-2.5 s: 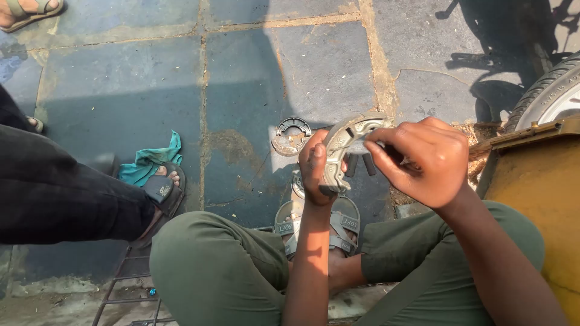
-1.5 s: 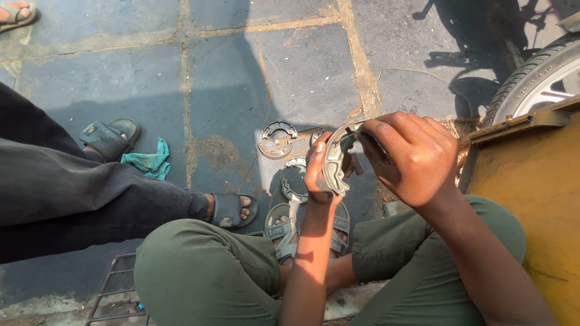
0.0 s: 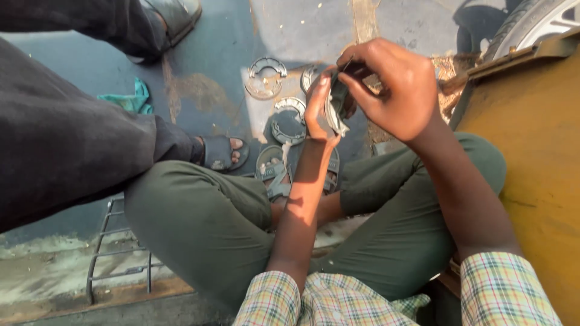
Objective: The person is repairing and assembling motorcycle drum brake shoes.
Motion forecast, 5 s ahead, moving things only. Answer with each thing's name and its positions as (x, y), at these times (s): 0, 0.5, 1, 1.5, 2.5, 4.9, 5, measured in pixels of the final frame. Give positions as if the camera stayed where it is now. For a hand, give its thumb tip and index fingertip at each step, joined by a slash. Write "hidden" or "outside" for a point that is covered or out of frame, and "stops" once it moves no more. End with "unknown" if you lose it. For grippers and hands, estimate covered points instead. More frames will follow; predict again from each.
curved silver brake shoe: (332, 107) (325, 61) (314, 71) (310, 87) (313, 87) (303, 84) (293, 100)
thin metal scraping tool: hidden (361, 55) (329, 77) (343, 55) (339, 66) hidden hidden
small dark green cloth scrap: (339, 92) (322, 94) (308, 95) (312, 67) (314, 69) hidden hidden
left hand: (320, 83)/(338, 74) (296, 67)/(315, 63) (291, 77)/(304, 83) (295, 77)/(312, 88) (299, 73)/(316, 89) (290, 142)/(317, 121) (285, 99)/(294, 92)
right hand: (342, 79)/(346, 61) (338, 62)/(347, 54) (319, 82)/(325, 73) (322, 64)/(334, 64) (327, 66)/(342, 65) (307, 105)/(306, 82) (296, 108)/(289, 96)

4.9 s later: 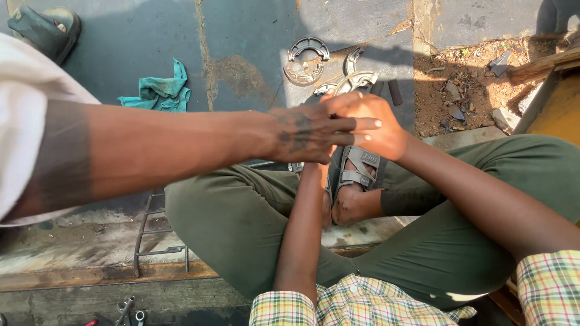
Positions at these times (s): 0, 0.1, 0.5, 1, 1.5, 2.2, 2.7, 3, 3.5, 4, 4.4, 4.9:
curved silver brake shoe: (349, 83) (336, 99) (336, 104) (334, 100) (333, 102) (335, 106) (334, 108) (334, 108) (335, 102) (338, 100) stops
left hand: (331, 144)/(362, 124) (329, 97)/(338, 89) (324, 95)/(336, 95) (320, 95)/(332, 94) (320, 94)/(335, 93) (308, 87)/(341, 91) (313, 87)/(344, 92) (315, 86)/(345, 94) (313, 82)/(338, 82) (313, 82)/(340, 83) (310, 83)/(336, 80) (314, 81)/(333, 81)
right hand: (352, 107)/(353, 83) (341, 111)/(334, 98) (354, 83)/(344, 85) (350, 90)/(356, 85) (349, 96)/(354, 92) (349, 94)/(351, 90) (354, 97)/(355, 90) (352, 93)/(357, 89) (349, 102)/(350, 97) (352, 92)/(356, 89) (351, 91)/(358, 86) (356, 85)/(363, 80)

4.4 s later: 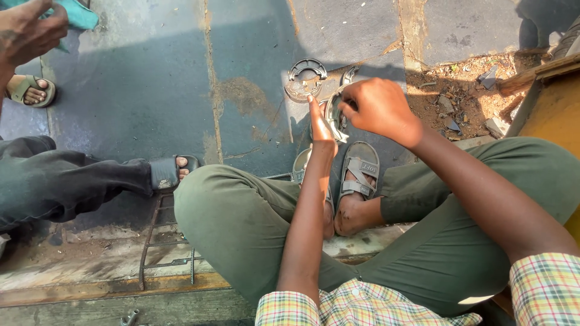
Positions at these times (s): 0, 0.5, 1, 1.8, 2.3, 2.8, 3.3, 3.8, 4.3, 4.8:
small dark green cloth scrap: (338, 110) hidden hidden hidden hidden hidden (348, 93) (349, 96) (350, 98) (353, 94)
left hand: (307, 99)/(332, 96) (310, 97)/(329, 97) (310, 97)/(336, 100) (308, 94)/(336, 96) (309, 92)/(338, 98) (311, 91)/(331, 90) (312, 93)/(332, 95) (316, 90)/(330, 110) (321, 91)/(334, 113) (321, 91)/(335, 110)
right hand: (345, 103)/(352, 99) (349, 97)/(356, 93) (351, 99)/(361, 94) (347, 101)/(352, 97) (352, 88)/(360, 87) (346, 100)/(351, 98) (353, 97)/(358, 89) (356, 101)/(361, 95) (361, 99)/(365, 92) (361, 96)/(365, 89)

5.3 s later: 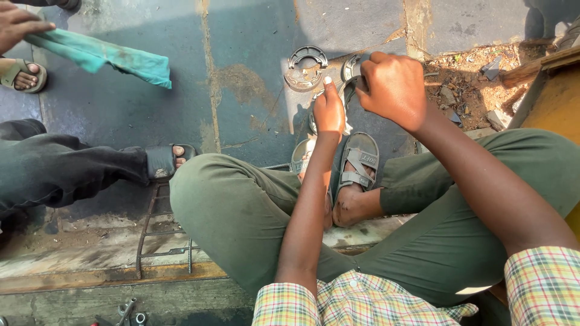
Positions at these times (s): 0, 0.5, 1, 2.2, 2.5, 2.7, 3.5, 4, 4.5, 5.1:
curved silver brake shoe: (345, 96) (341, 99) (330, 94) (327, 102) (327, 106) (327, 105) (329, 105) (331, 110) (328, 102) (327, 101)
left hand: (327, 79)/(342, 102) (320, 80)/(336, 100) (309, 86)/(328, 96) (304, 92)/(320, 100) (311, 92)/(326, 101) (312, 91)/(327, 99) (313, 88)/(326, 96) (313, 87)/(328, 92) (306, 85)/(324, 84) (307, 88)/(328, 92)
right hand: (360, 86)/(371, 81) (353, 95)/(360, 90) (346, 116)/(348, 110) (342, 126)/(344, 120) (346, 116)/(348, 110) (345, 117)/(347, 110) (352, 111)/(352, 100) (349, 90)/(357, 88) (340, 96)/(345, 92) (342, 108)/(342, 102)

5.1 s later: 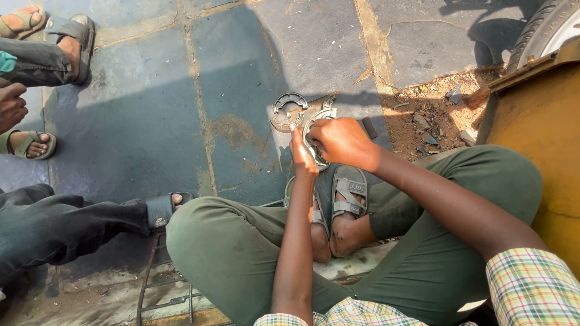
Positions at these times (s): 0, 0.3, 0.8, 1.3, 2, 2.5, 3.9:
curved silver brake shoe: (310, 136) (314, 138) (311, 135) (319, 134) (326, 132) (316, 129) (323, 120)
left hand: (290, 127)/(309, 128) (292, 126)/(311, 125) (290, 125)/(311, 125) (299, 120)/(317, 129) (308, 114)/(324, 132) (291, 113)/(320, 124) (310, 115)/(321, 126)
right hand: (322, 142)/(321, 136) (324, 135)/(324, 129) (324, 139)/(324, 131) (326, 126)/(327, 119) (336, 130)/(329, 122) (323, 117)/(327, 110) (330, 116)/(335, 112)

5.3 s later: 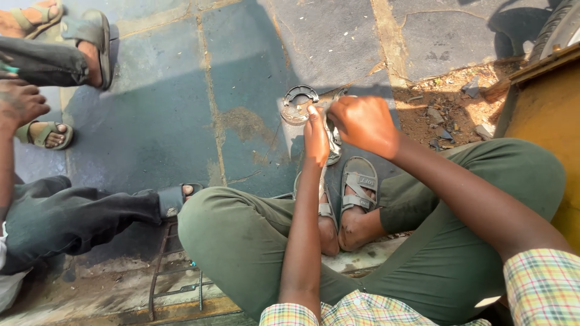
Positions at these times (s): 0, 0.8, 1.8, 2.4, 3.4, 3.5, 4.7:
right hand: (332, 118)/(338, 115) (340, 117)/(343, 111) (345, 99)/(346, 99) (345, 95)/(348, 92) (344, 97)/(345, 93) (344, 99)/(345, 95) (334, 108)/(337, 103)

